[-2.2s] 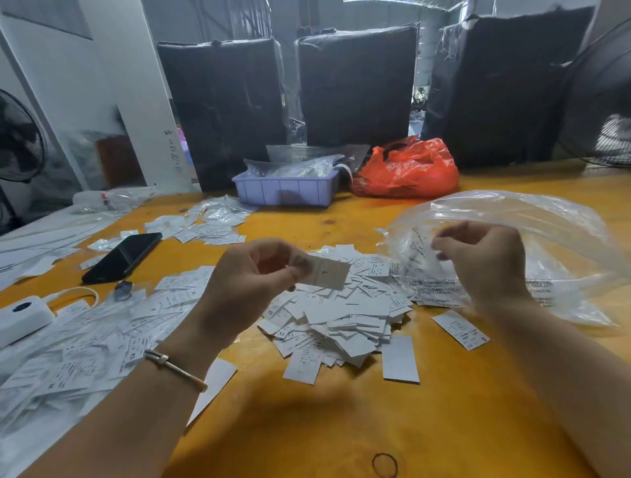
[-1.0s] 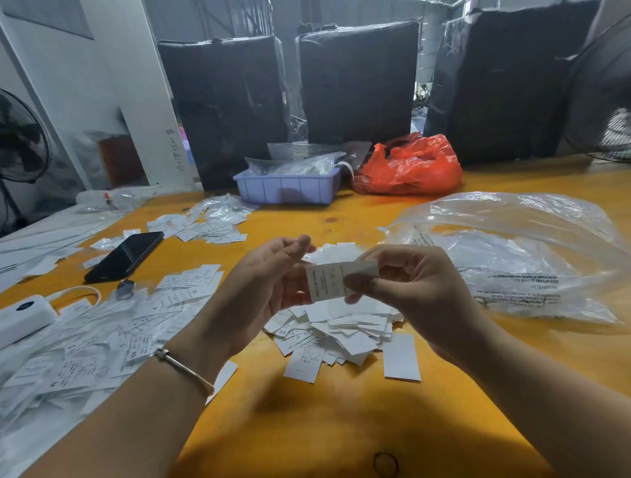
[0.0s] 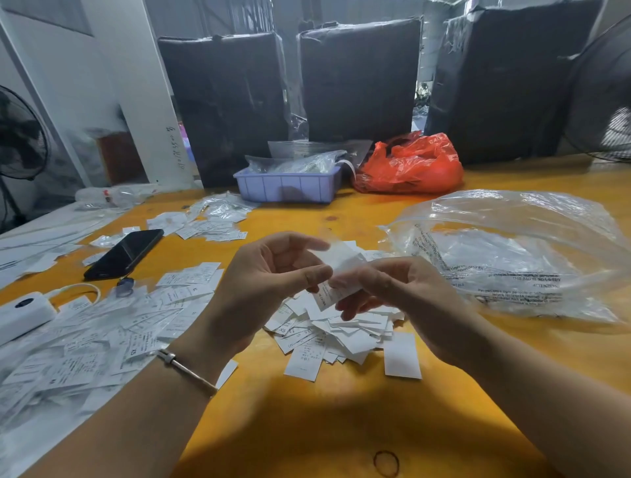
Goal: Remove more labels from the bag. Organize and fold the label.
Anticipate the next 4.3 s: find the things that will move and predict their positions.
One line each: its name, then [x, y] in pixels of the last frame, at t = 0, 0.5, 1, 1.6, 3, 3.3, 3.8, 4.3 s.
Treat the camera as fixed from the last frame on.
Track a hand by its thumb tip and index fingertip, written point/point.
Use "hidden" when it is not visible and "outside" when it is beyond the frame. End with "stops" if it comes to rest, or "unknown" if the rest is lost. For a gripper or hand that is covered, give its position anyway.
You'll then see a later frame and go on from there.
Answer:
white printed label: [340, 282] [352, 278] [380, 240] [348, 279] [358, 260] [384, 230] [356, 254] [358, 267]
small clear plastic sleeve: [335, 260] [345, 325] [335, 296] [341, 321] [345, 306] [342, 297] [346, 310] [350, 319]
left hand: [330, 273]/[329, 250] [357, 308]/[351, 315] [325, 286]/[340, 273] [342, 291]/[343, 257] [343, 294]/[342, 285] [342, 294]/[341, 284] [349, 303]/[347, 291] [350, 311]/[350, 298]
right hand: [352, 276]/[332, 290] [343, 306]/[349, 308] [380, 254]/[388, 194] [335, 299]/[334, 303] [352, 274]/[354, 279] [381, 238]/[370, 235] [368, 242]/[367, 245] [364, 255]/[364, 255]

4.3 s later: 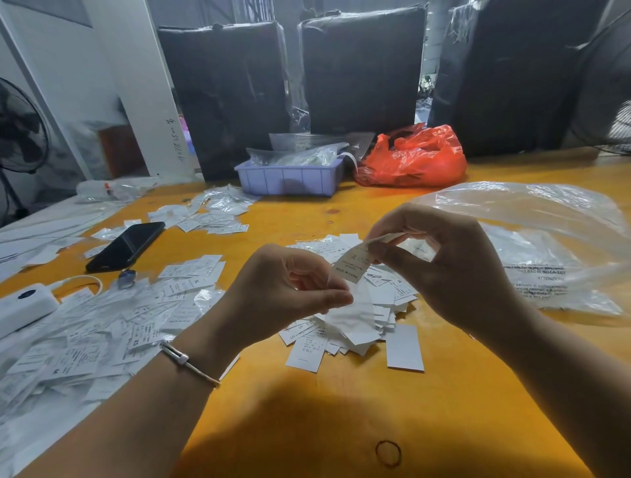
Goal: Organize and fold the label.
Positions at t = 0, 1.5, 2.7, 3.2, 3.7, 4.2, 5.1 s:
white printed label: [361, 257] [287, 298] hidden hidden hidden hidden hidden
small clear plastic sleeve: [352, 309] [290, 296] hidden hidden hidden hidden hidden
white printed label: hidden hidden hidden hidden hidden [342, 309] [365, 272]
small clear plastic sleeve: hidden hidden hidden [339, 286] [318, 264] [311, 269] [315, 279]
left hand: [353, 301]/[352, 289] [306, 270]/[311, 267] [275, 279]/[270, 269] [344, 289]/[345, 240] [312, 265]/[310, 262] [299, 263]/[301, 257] [319, 271]/[320, 262]
right hand: [367, 246]/[367, 246] [420, 236]/[414, 244] [463, 226]/[472, 228] [358, 285]/[350, 273] [370, 280]/[362, 262] [327, 317]/[326, 298] [366, 261]/[369, 254]

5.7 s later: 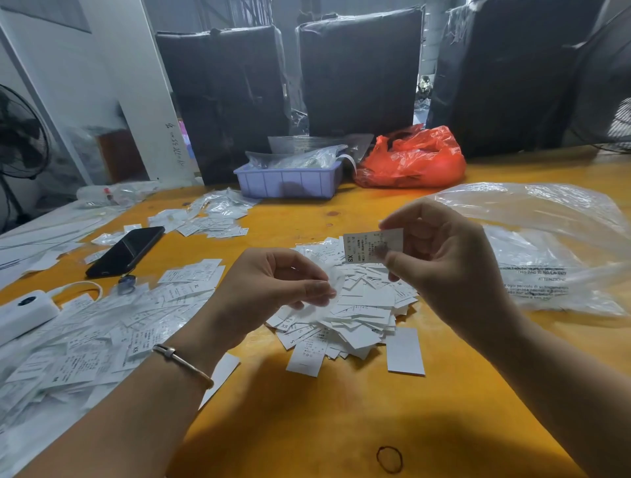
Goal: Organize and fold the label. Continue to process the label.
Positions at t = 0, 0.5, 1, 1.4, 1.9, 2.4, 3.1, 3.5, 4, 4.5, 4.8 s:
white printed label: [373, 246] [363, 255] [363, 259] [355, 277] [338, 278] [326, 296] [327, 302] [231, 300] hidden hidden hidden
small clear plastic sleeve: [320, 291] [322, 289] [323, 290] [324, 301] [327, 296] [325, 298] [328, 300] [229, 302] hidden hidden hidden
small clear plastic sleeve: hidden hidden hidden hidden hidden hidden hidden hidden hidden [408, 249] [344, 290]
left hand: [330, 287]/[326, 281] [333, 288]/[330, 282] [334, 291]/[329, 284] [335, 294]/[334, 289] [335, 283]/[338, 282] [337, 284]/[340, 285] [335, 281]/[336, 280] [242, 273]/[246, 275] [210, 299]/[224, 285] [313, 281]/[311, 269] [338, 300]/[343, 272]
right hand: [381, 257]/[380, 229] [364, 260]/[366, 241] [367, 263]/[367, 245] [362, 269]/[355, 262] [364, 269]/[357, 260] [351, 280]/[342, 271] [352, 285]/[341, 255] [447, 241]/[432, 231] [469, 256]/[463, 255] [415, 230]/[416, 238] [349, 291]/[348, 297]

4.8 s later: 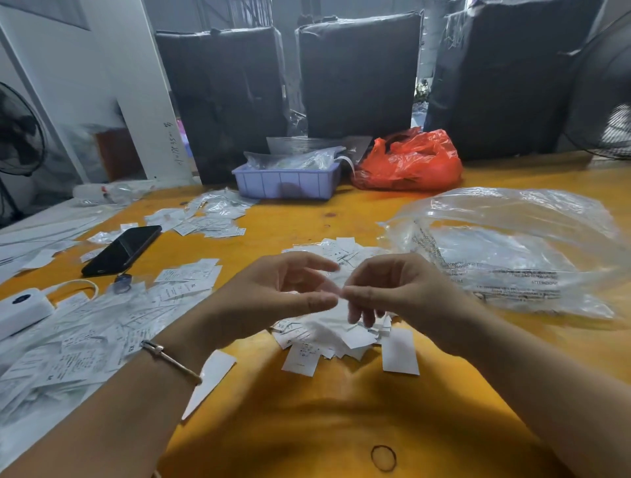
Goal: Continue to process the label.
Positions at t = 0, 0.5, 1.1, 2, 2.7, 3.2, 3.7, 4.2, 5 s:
white printed label: hidden hidden [390, 294] [363, 266] [381, 250] [370, 247] [355, 255] [360, 251] [351, 259]
small clear plastic sleeve: [340, 291] [300, 264] [304, 277] [313, 288] [322, 291] [320, 297] [324, 292] [340, 307] [342, 308]
left hand: [335, 301]/[340, 273] [308, 272]/[301, 272] [301, 275]/[301, 273] [311, 301]/[318, 277] [326, 295]/[320, 277] [330, 291]/[329, 285] [327, 284]/[326, 275] [331, 298]/[332, 293] [339, 309]/[339, 300]
right hand: [346, 292]/[345, 298] [342, 312]/[340, 279] [374, 298]/[374, 298] [366, 279]/[369, 232] [379, 262]/[378, 246] [366, 257]/[373, 247] [339, 272]/[340, 262] [364, 258]/[357, 261] [361, 250]/[364, 249]

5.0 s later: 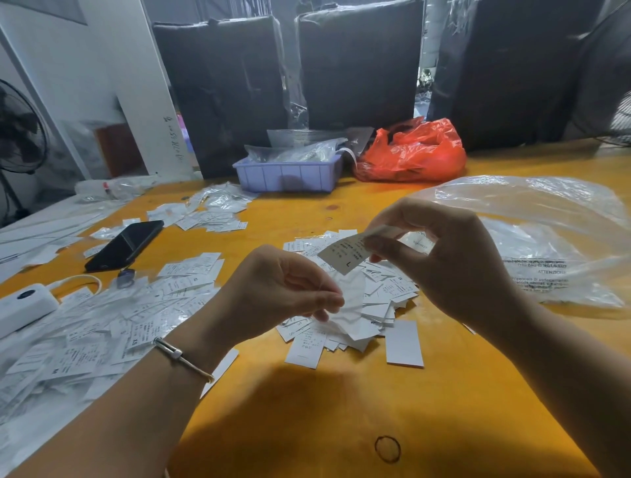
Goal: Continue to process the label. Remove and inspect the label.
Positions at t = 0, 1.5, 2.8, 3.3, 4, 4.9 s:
white printed label: [353, 249] [361, 264] [303, 295] hidden hidden hidden
small clear plastic sleeve: [344, 300] [343, 304] [306, 296] [221, 276] hidden hidden
left hand: [341, 300]/[341, 292] [338, 297]/[337, 297] [319, 279]/[322, 267] [216, 279]/[224, 289] [287, 276]/[292, 263] [304, 265]/[308, 266]
right hand: [363, 241]/[366, 239] [370, 253]/[373, 253] [389, 243]/[384, 243] [450, 252]/[453, 237] [463, 225]/[459, 219] [381, 321]/[367, 300]

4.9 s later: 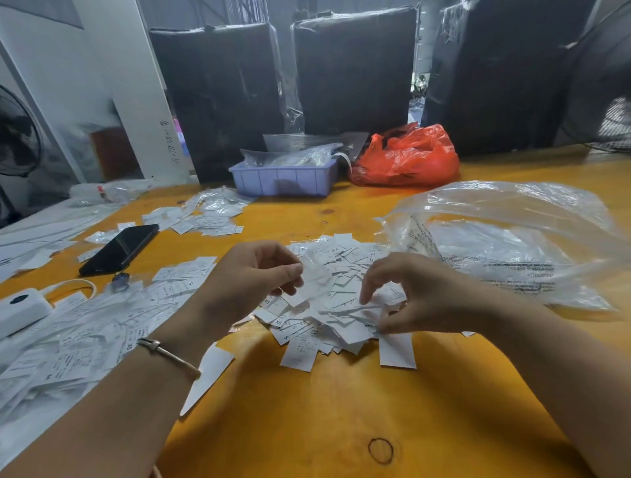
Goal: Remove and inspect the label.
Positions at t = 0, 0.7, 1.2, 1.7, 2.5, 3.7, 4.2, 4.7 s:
white printed label: hidden [368, 294] [369, 271] [378, 305] [369, 231] [352, 239] [340, 270] [331, 283]
small clear plastic sleeve: [310, 280] [296, 273] [296, 268] [306, 282] [318, 280] [321, 278] [324, 289] [324, 288]
left hand: [299, 269]/[302, 270] [291, 273]/[294, 273] [287, 259]/[297, 264] [300, 294]/[308, 271] [327, 278]/[324, 267] [327, 282]/[321, 273] [330, 285]/[334, 278] [328, 287]/[329, 278]
right hand: [375, 324]/[361, 303] [378, 276]/[376, 278] [386, 256]/[388, 260] [377, 297]/[376, 255] [381, 231]/[388, 199] [364, 244]/[367, 212] [354, 269]/[345, 236] [353, 268]/[342, 258]

